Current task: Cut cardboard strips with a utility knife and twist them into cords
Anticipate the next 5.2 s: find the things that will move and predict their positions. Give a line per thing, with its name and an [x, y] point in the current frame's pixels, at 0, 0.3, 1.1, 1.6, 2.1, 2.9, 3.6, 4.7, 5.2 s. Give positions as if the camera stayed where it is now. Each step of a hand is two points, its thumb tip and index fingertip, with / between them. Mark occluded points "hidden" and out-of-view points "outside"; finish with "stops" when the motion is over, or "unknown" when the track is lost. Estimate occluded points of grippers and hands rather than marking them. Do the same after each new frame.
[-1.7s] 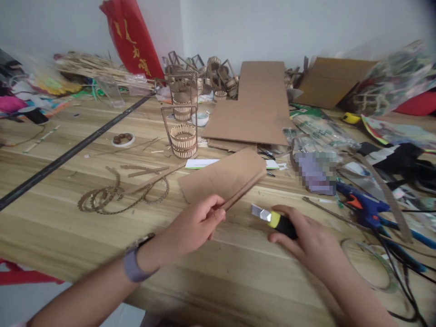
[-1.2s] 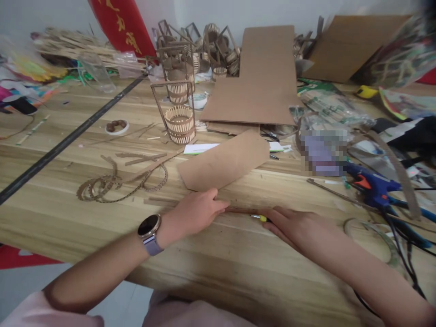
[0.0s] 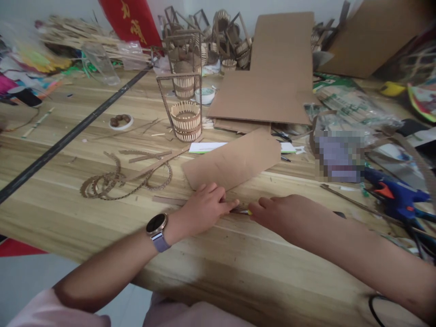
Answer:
black and yellow utility knife: [258, 214] [259, 216] [270, 217] [285, 219] [290, 221] [301, 225] stops
long corrugated cardboard strip: [215, 207] [215, 207] [215, 207] [216, 206] [231, 202] [223, 247] [212, 245] [210, 239] [209, 230]
left hand: [226, 208]/[237, 203] [225, 208]/[238, 204] [224, 208]/[237, 204] [224, 208]/[237, 204] [223, 199]/[233, 196] [250, 204]/[238, 212] [242, 186]/[232, 201] [231, 172]/[220, 188] [214, 159]/[207, 174]
right hand: [272, 214]/[260, 217] [281, 214]/[263, 218] [291, 216]/[280, 223] [298, 216]/[290, 221] unknown

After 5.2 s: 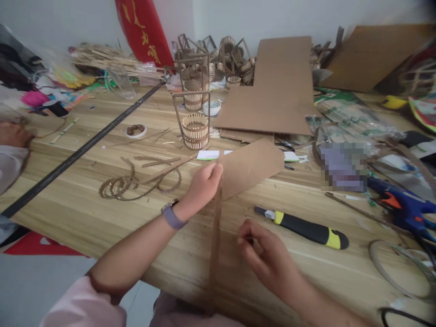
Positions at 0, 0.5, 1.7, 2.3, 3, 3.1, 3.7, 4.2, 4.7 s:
black and yellow utility knife: [302, 228] [302, 228] [302, 228] [302, 228] [316, 220] [301, 222] [268, 230] [277, 230] [275, 234]
long corrugated cardboard strip: [216, 232] [220, 238] [211, 233] [233, 139] [238, 190] [240, 193] [246, 191] [251, 197] [253, 196]
left hand: [221, 165]/[214, 179] [229, 166]/[224, 181] [257, 187]/[244, 199] [229, 181]/[236, 181] [246, 196]/[249, 189] [248, 204]/[253, 193] [251, 224]/[255, 214] [257, 227]/[261, 220] [257, 227]/[261, 221]
right hand: [238, 241]/[245, 250] [236, 205]/[247, 220] [258, 176]/[265, 177] [297, 200]/[303, 209] [293, 219]/[301, 219] [287, 219]/[293, 217] [257, 228]/[250, 201] [262, 224]/[254, 201] [262, 229]/[253, 206]

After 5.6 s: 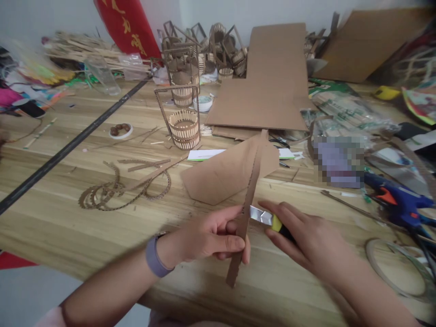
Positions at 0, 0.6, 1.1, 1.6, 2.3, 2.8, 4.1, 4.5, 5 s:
black and yellow utility knife: [285, 232] [277, 237] [279, 233] [274, 235] [281, 232] [274, 233] [274, 232] [269, 234] [271, 235]
long corrugated cardboard strip: [248, 207] [249, 205] [248, 202] [250, 209] [249, 209] [244, 203] [242, 215] stops
left hand: [252, 244]/[264, 220] [255, 241]/[263, 216] [251, 229]/[262, 218] [252, 228]/[262, 231] [250, 225]/[265, 224] [248, 221]/[255, 222] [246, 214]/[250, 220] [249, 220]/[242, 228] [250, 219]/[242, 231]
right hand: [267, 228]/[257, 206] [262, 235]/[253, 216] [263, 230]/[256, 214] [259, 231]/[251, 217] [263, 227]/[256, 216] [257, 228]/[255, 222] [257, 227]/[253, 219] [253, 230]/[250, 223] [256, 230]/[252, 222]

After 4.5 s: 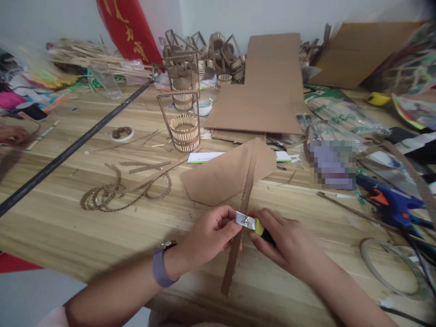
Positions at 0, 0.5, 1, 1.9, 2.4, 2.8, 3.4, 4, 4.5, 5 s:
long corrugated cardboard strip: [242, 214] [242, 215] [241, 216] [241, 220] [238, 224] [238, 223] [238, 236] [239, 235] [240, 238] [240, 234]
left hand: [247, 220]/[240, 228] [248, 218]/[241, 231] [246, 215]/[239, 230] [247, 221]/[236, 231] [244, 217]/[238, 233] [241, 211]/[237, 231] [249, 219]/[237, 229] [247, 220]/[237, 228] [250, 224]/[237, 228] [251, 220]/[238, 225]

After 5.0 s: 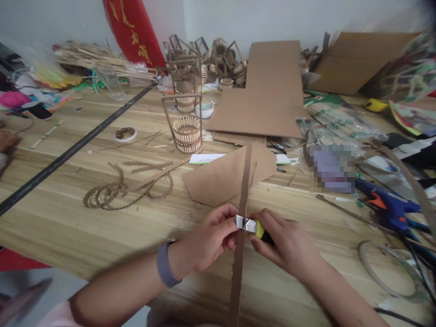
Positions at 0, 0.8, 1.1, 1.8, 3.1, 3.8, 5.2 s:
black and yellow utility knife: [268, 237] [281, 217] [293, 221] stops
long corrugated cardboard strip: [241, 233] [235, 214] [245, 216] [237, 215] [234, 201] [223, 160] [250, 187]
left hand: [252, 220]/[238, 225] [239, 212]/[232, 217] [244, 219]/[237, 226] [245, 208]/[233, 217] [253, 228]/[247, 224] [252, 230]/[245, 222] [247, 231]/[244, 232]
right hand: [251, 231]/[250, 225] [259, 217]/[259, 206] [249, 228]/[246, 238] [244, 232]/[248, 244] [252, 237]/[246, 239] [249, 236]/[243, 244] [249, 234]/[254, 246]

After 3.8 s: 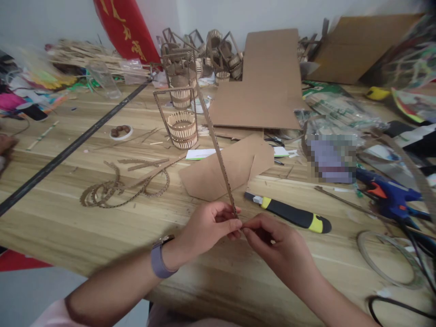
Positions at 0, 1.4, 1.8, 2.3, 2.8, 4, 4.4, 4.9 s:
long corrugated cardboard strip: [218, 154] [246, 180] [257, 174] [257, 170] [246, 181] [248, 184] [257, 191] [258, 191]
left hand: [247, 223]/[241, 215] [243, 224]/[241, 226] [243, 230]/[242, 235] [233, 232]/[234, 238] [238, 225]/[240, 232] [245, 238]/[237, 244] [241, 239]/[231, 248] [250, 245]/[233, 248]
right hand: [246, 229]/[239, 237] [246, 227]/[251, 239] [244, 226]/[249, 239] [245, 230]/[249, 242] [245, 229]/[249, 230] [251, 232]/[246, 240] [256, 233]/[257, 247] [251, 241]/[252, 249]

